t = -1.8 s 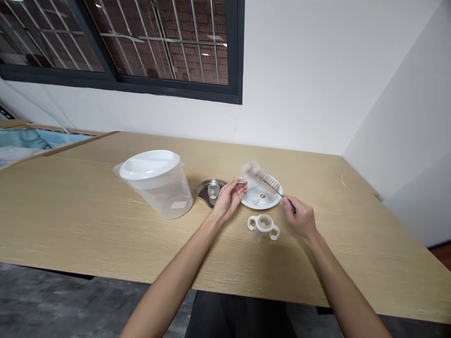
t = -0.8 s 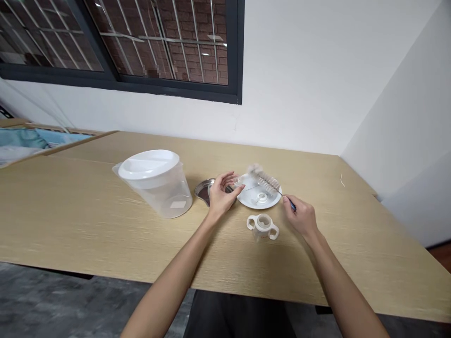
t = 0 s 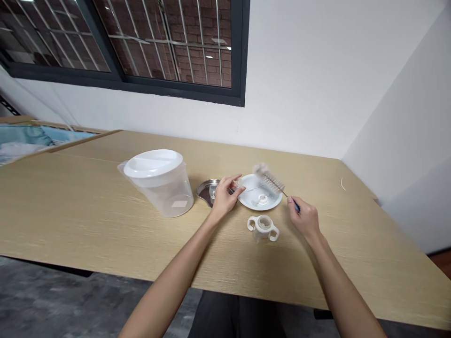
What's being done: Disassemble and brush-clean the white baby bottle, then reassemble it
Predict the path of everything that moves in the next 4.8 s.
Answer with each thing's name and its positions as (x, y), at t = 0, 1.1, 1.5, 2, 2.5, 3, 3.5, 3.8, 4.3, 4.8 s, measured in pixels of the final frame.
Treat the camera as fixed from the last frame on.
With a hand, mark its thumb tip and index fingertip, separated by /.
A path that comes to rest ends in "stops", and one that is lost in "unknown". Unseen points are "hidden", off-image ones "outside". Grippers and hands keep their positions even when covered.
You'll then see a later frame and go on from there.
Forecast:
large bottle brush with blue handle: (278, 188) (272, 190) (269, 192) (270, 193) (275, 191) (272, 191) (271, 192) (270, 192) (267, 196) (268, 195)
left hand: (245, 188)/(241, 175) (233, 177)/(237, 181) (238, 178)/(237, 180) (241, 181)/(239, 184) (239, 181)/(237, 183) (239, 181)/(236, 185) (237, 179)/(237, 184) stops
right hand: (290, 201)/(286, 201) (286, 205)/(282, 203) (284, 207)/(279, 204) (285, 206)/(280, 204) (287, 205)/(283, 203) (287, 205)/(283, 203) (285, 206)/(281, 203) stops

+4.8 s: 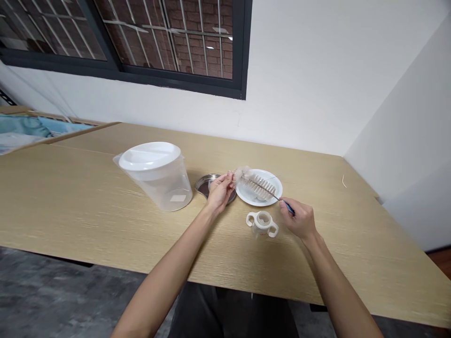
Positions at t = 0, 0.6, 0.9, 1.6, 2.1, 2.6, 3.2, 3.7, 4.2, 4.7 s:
large bottle brush with blue handle: (268, 192) (267, 190) (267, 191) (269, 191) (270, 188) (282, 179) (279, 180) (285, 178) (297, 172) (297, 170)
small clear silicone nipple: (235, 176) (235, 176) (235, 176) (236, 177) (243, 176) (246, 176) (212, 176) (227, 189) stops
left hand: (233, 173)/(233, 179) (234, 173)/(234, 178) (234, 173)/(234, 179) (235, 173)/(236, 180) (243, 179)/(243, 179) (244, 180)/(244, 177) (224, 172)/(221, 173) (227, 182)/(225, 185) (239, 181)/(236, 188) (265, 201)/(264, 191)
right hand: (282, 204)/(279, 203) (282, 204)/(279, 202) (283, 204)/(279, 202) (283, 204)/(280, 201) (284, 202)/(281, 201) (293, 197)/(291, 197) (292, 197)/(290, 198) (297, 195)/(295, 197) (308, 190)/(303, 193) (308, 189)/(302, 193)

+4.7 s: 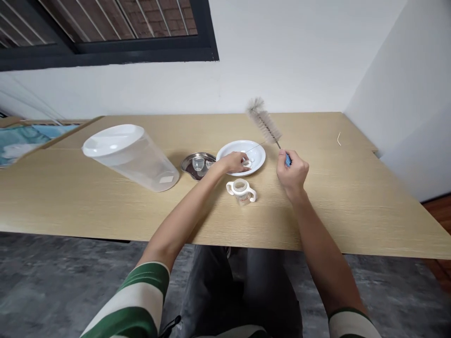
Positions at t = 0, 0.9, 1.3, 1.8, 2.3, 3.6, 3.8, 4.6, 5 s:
large bottle brush with blue handle: (271, 132) (267, 137) (261, 140) (257, 146) (247, 156) (253, 150) (250, 155) (251, 155) (253, 152)
white bottle collar ring: (247, 163) (245, 162) (240, 146) (222, 141) (209, 145) (214, 145) (213, 146) (217, 147) (217, 149)
left hand: (249, 171)/(249, 162) (249, 157)/(248, 160) (240, 142)/(242, 142) (219, 143)/(220, 141) (208, 149)/(211, 140) (214, 152)/(219, 140) (215, 152)/(219, 140) (217, 154)/(219, 140) (220, 155)/(221, 143)
right hand: (283, 151)/(280, 157) (279, 154)/(276, 158) (275, 156)/(273, 161) (270, 160)/(270, 162) (259, 168)/(258, 169) (263, 165)/(263, 165) (261, 167)/(260, 166) (262, 167)/(261, 166) (264, 166)/(263, 166)

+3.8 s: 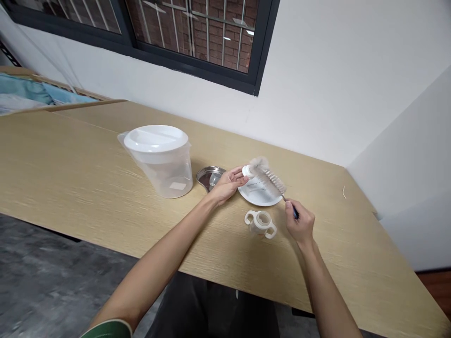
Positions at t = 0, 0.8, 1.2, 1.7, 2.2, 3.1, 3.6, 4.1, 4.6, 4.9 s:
white bottle collar ring: (247, 171) (250, 173) (249, 174) (245, 174) (243, 172) (251, 182) (248, 177) (245, 172) (245, 169) (246, 169)
left hand: (250, 178)/(252, 166) (251, 180)/(251, 166) (253, 182)/(251, 169) (253, 182)/(246, 170) (252, 181)/(246, 168) (256, 190)/(252, 176) (253, 185)/(249, 171) (251, 180)/(246, 166) stops

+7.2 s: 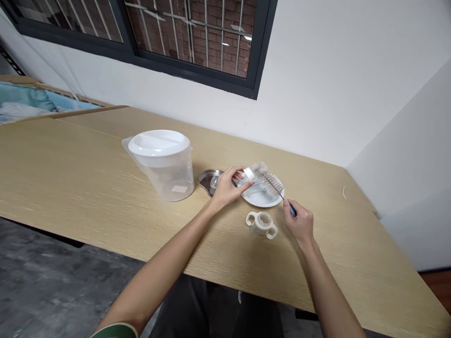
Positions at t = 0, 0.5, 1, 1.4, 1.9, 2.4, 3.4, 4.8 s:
large bottle brush with blue handle: (275, 189) (276, 188) (276, 189) (276, 189) (276, 189) (280, 186) (278, 189) (294, 183)
left hand: (253, 182)/(246, 170) (252, 182)/(245, 169) (253, 182)/(245, 170) (252, 182)/(245, 170) (256, 189)/(250, 175) (256, 186)/(251, 172) (250, 178)/(244, 165) (244, 179)/(239, 189)
right hand: (286, 204)/(282, 204) (287, 205)/(284, 204) (286, 205)/(284, 204) (287, 205)/(283, 204) (287, 207)/(285, 203) (291, 204)/(287, 202) (290, 207)/(286, 204) (302, 199)/(298, 200)

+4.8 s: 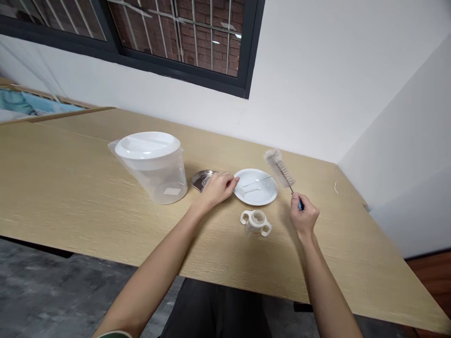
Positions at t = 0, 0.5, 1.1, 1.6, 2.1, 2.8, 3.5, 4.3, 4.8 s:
large bottle brush with blue handle: (287, 180) (290, 197) (285, 204) stops
clear silicone straw spout: (250, 190) (250, 190) (250, 189) (239, 177) (237, 177) (242, 179) (241, 178) (239, 174) (236, 173)
thin wire straw brush: (258, 181) (258, 181) (258, 181) (266, 173) (262, 167) (251, 165) (251, 163) (265, 160) (275, 157)
left hand: (237, 178)/(233, 188) (250, 193)/(240, 188) (251, 192)/(243, 186) (250, 181)/(241, 170) (249, 180)/(242, 169) (253, 184)/(247, 171) (249, 183)/(245, 169) (246, 181)/(238, 169) (243, 179)/(235, 165)
right hand: (295, 196)/(291, 197) (292, 202)/(293, 205) (284, 179)/(282, 178) (277, 168)/(277, 171) (289, 164)/(290, 169) (268, 161)/(264, 165) (275, 158)/(270, 163) (246, 161)/(244, 169) (321, 138)/(310, 149)

